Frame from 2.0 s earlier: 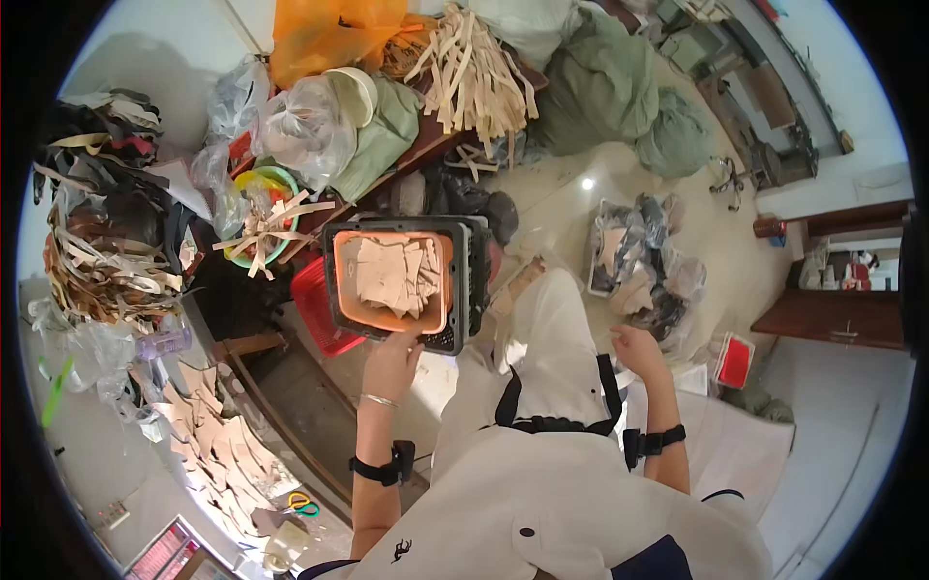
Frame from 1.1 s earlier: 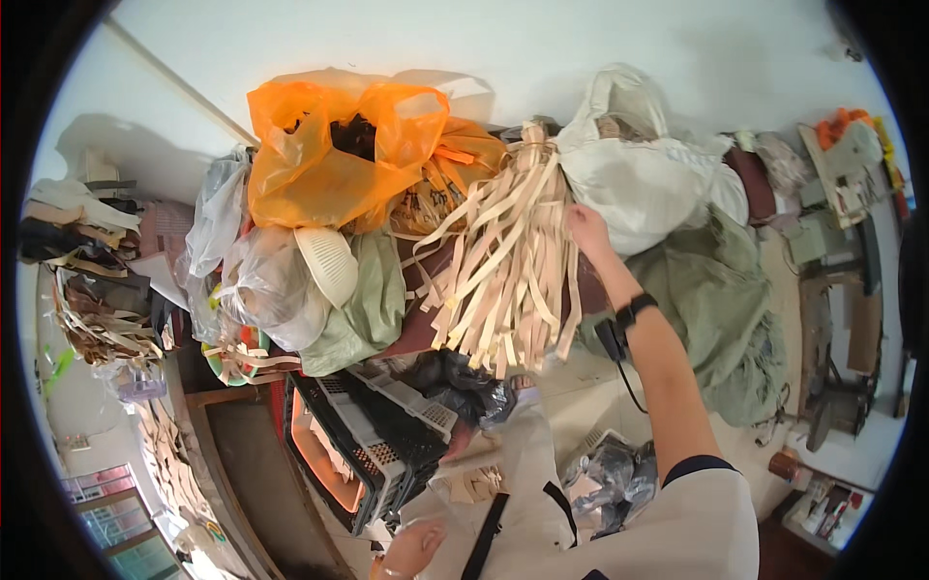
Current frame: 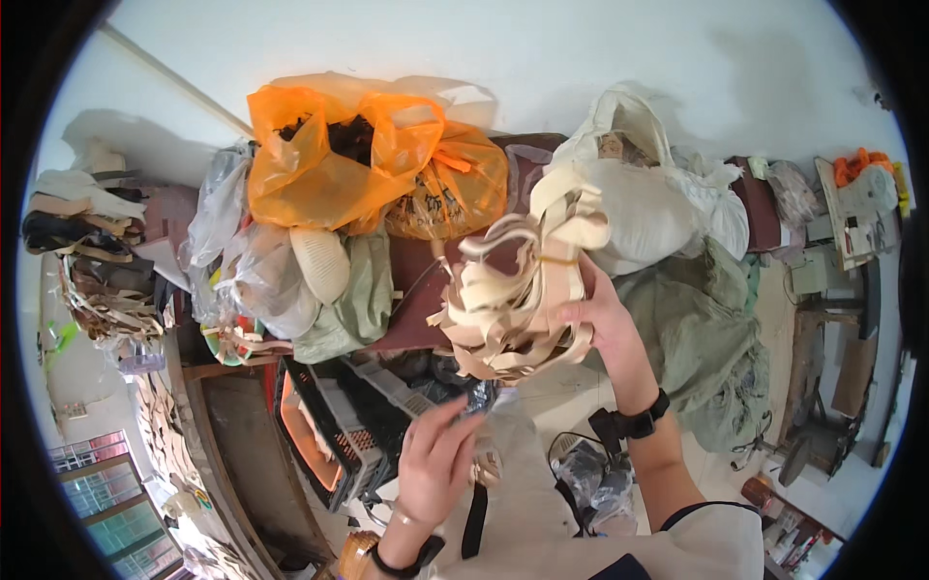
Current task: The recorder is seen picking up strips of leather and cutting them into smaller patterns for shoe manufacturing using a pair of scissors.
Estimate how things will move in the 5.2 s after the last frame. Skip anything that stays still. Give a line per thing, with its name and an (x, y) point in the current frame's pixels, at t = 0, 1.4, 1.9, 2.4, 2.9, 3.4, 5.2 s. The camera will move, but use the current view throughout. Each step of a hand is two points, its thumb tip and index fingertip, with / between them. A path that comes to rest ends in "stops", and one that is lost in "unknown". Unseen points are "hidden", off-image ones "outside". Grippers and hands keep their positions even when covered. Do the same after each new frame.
large bundle of beige leather strips: (530, 283) (472, 409) (439, 385) (445, 410) (479, 398) (472, 404) (431, 312)
left hand: (472, 440)/(474, 418) outside/(484, 521) (305, 488)/(343, 432) (363, 538)/(465, 499) (401, 538)/(449, 485) (467, 527)/(434, 484) (396, 294)/(381, 253)
right hand: (559, 318)/(550, 247) outside outside outside/(461, 564) (485, 561)/(459, 510) (494, 563)/(460, 552) (788, 494)/(777, 500)

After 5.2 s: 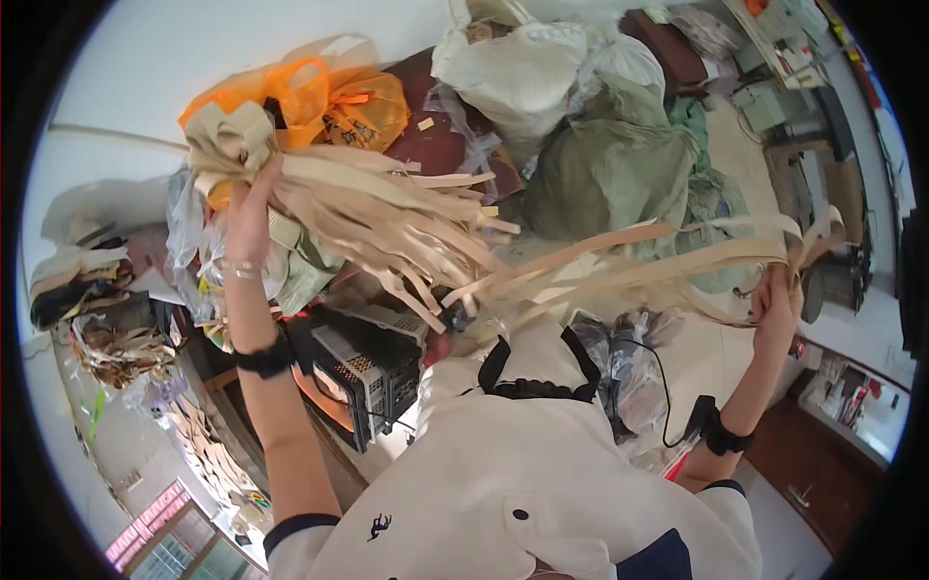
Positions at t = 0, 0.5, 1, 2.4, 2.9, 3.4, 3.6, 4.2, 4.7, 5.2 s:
large bundle of beige leather strips: (363, 210) (419, 177) (399, 180) stops
small bunch of beige leather strips: (697, 258) (734, 326) (425, 438) (316, 501) (266, 472) (249, 509) (279, 484) (384, 478) (493, 371) (501, 351)
left hand: (281, 157)/(278, 148) (424, 152)/(421, 123) (427, 484)/(397, 410) (300, 526)/(318, 514) (213, 512)/(205, 495) (220, 519)/(215, 493) (314, 501)/(319, 476) (378, 505)/(388, 481) (511, 419)/(522, 424) (494, 400)/(496, 400)
right hand: (778, 264)/(768, 276) (781, 337)/(770, 304) (432, 464)/(414, 433) (335, 485)/(328, 472) (762, 265)/(769, 252) (665, 359)/(659, 362) (503, 456)/(492, 430) (393, 508)/(378, 477) (563, 306)/(560, 300) (576, 287)/(583, 283)

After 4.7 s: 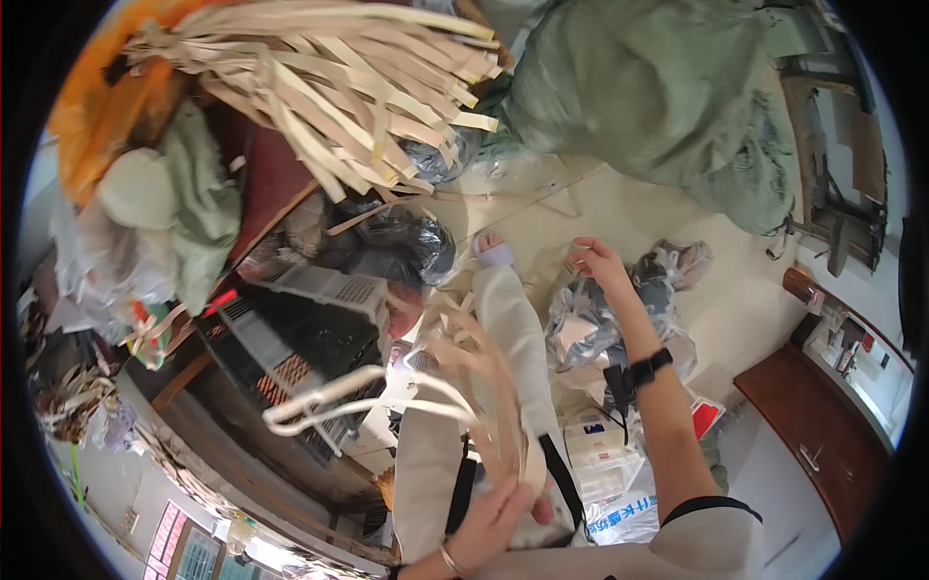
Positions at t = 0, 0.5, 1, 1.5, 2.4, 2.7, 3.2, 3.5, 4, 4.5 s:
small bunch of beige leather strips: (486, 399) (491, 317) (463, 324) (403, 316) (373, 351) (422, 339) (399, 408) (364, 453) (414, 436) (301, 530)
single beige leather strip: (573, 200) (575, 195) (550, 210) (495, 262) hidden hidden hidden hidden hidden hidden
single beige leather strip: hidden hidden hidden hidden (386, 181) (386, 181) (395, 214) (330, 392) outside (468, 576)
left hand: (526, 489)/(545, 486) (489, 408)/(492, 405) (447, 399)/(454, 398) (394, 353)/(413, 340) (380, 411)/(386, 399) (410, 452)/(439, 462) (417, 474)/(423, 464) (384, 488)/(393, 476) (412, 431)/(418, 419) (289, 524)/(284, 520)
right hand: (583, 252)/(576, 242) (580, 214)/(587, 209) (551, 212)/(549, 206) (501, 352)/(484, 302) (437, 305)/(437, 313) (415, 169)/(411, 154) (423, 228)/(428, 223) (437, 397)/(416, 356) unknown

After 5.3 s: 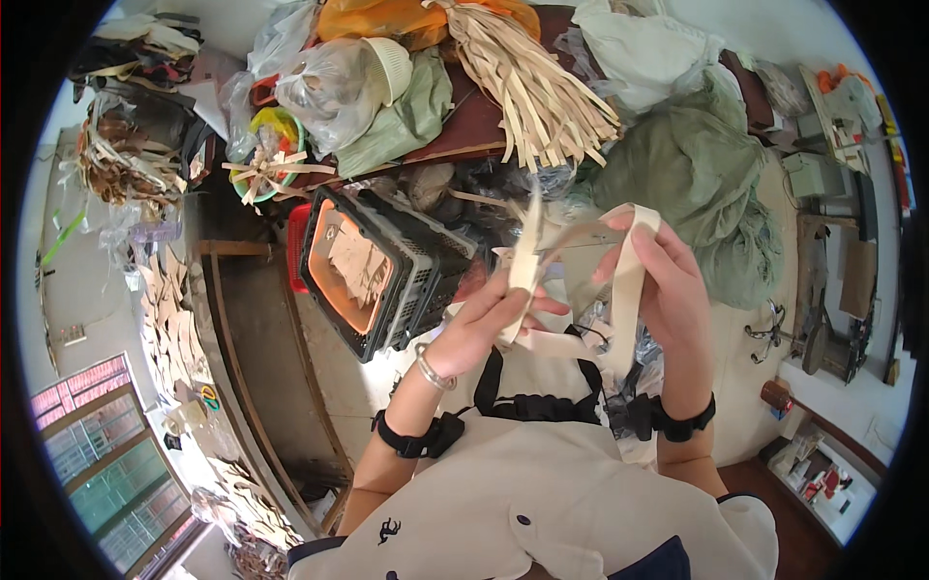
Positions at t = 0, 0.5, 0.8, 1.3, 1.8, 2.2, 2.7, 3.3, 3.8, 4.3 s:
small bunch of beige leather strips: (523, 275) (586, 305) (567, 282) (499, 332) (514, 322) (485, 307) (383, 320) (296, 459) (239, 493) (253, 523)
single beige leather strip: (627, 283) (629, 248) (578, 228) hidden hidden hidden hidden hidden hidden hidden
single tan leather strip: (482, 200) (482, 200) (482, 200) (482, 200) (486, 197) (531, 175) (512, 198) (307, 394) (245, 503) (258, 523)
left hand: (521, 296)/(546, 288) (561, 314)/(603, 306) (548, 329)/(572, 331) (525, 409)/(535, 418) (524, 377)/(539, 372) (488, 361)/(506, 358) (390, 346)/(409, 332) (280, 467)/(268, 439) (233, 498)/(222, 475) (257, 533)/(246, 513)
right hand: (642, 227)/(613, 221) (670, 167)/(645, 136) (611, 172)/(596, 149) (553, 238)/(549, 238) (514, 210)/(516, 210) (558, 195)/(549, 200) (639, 212)/(585, 175) (306, 412)/(310, 397) (249, 501)/(262, 501) (258, 522)/(271, 524)

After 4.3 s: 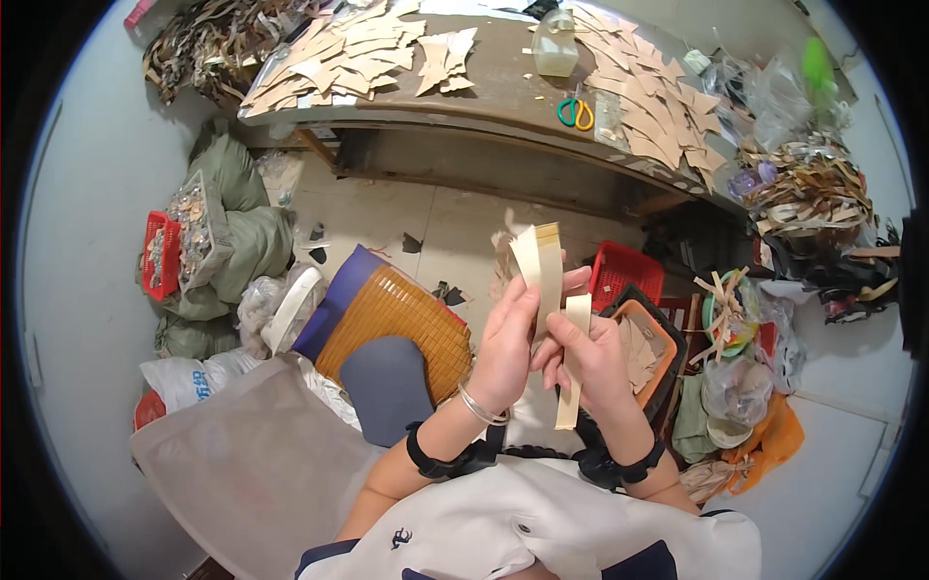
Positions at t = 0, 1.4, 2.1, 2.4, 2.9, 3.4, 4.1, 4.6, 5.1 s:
small bunch of beige leather strips: (537, 268) (637, 65) (600, 18) outside outside outside stops
scissors with green and yellow handles: (576, 107) (576, 107) (576, 107) (576, 107) (570, 123) outside outside outside outside
left hand: (532, 288)/(558, 264) (642, 65)/(651, 78) (602, 13)/(618, 30) outside/(564, 10) outside outside outside outside outside
right hand: (559, 317)/(538, 332) (666, 94)/(661, 90) (599, 32)/(602, 42) (610, 63)/(602, 69) (570, 138)/(581, 131) outside outside outside outside

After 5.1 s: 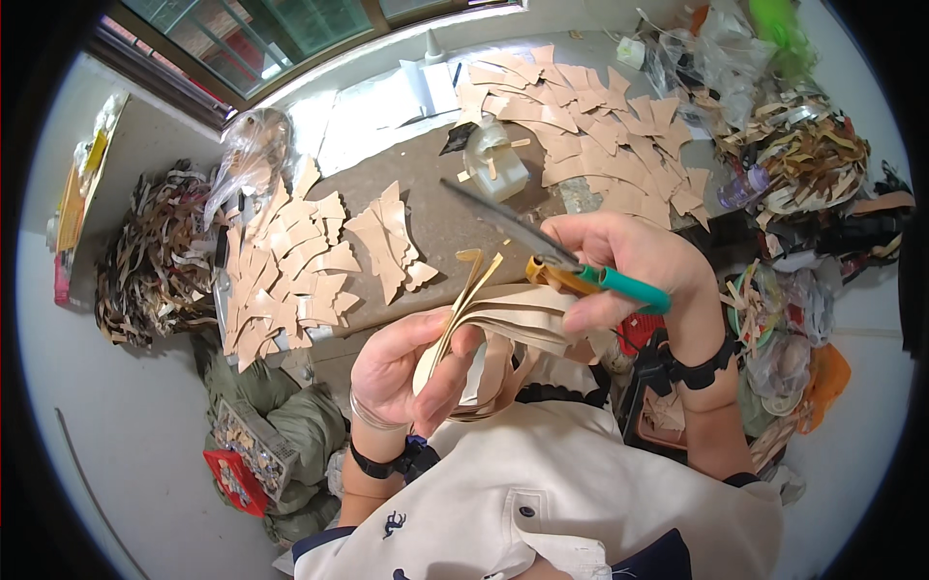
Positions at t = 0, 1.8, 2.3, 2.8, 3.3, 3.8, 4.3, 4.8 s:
small bunch of beige leather strips: (467, 322) (491, 290) (501, 285) (525, 271) (637, 258) (774, 293) (832, 322) (845, 342)
scissors with green and yellow handles: (566, 261) (592, 206) (612, 207) (618, 212) (730, 343) (771, 360) (789, 416) (809, 419)
left hand: (431, 313)/(460, 338) (466, 278)/(496, 301) (472, 270)/(507, 293) (496, 266)/(543, 303) (607, 226)/(624, 255) (766, 261)/(779, 284) (837, 317)/(823, 332) (850, 314)/(849, 334)
right hand: (560, 321)/(555, 279) (585, 257)/(556, 231) (599, 259)/(572, 227) (605, 250)/(587, 228) (710, 354)/(694, 353) (760, 362)/(752, 360) (788, 422)/(785, 415) (817, 429)/(804, 423)

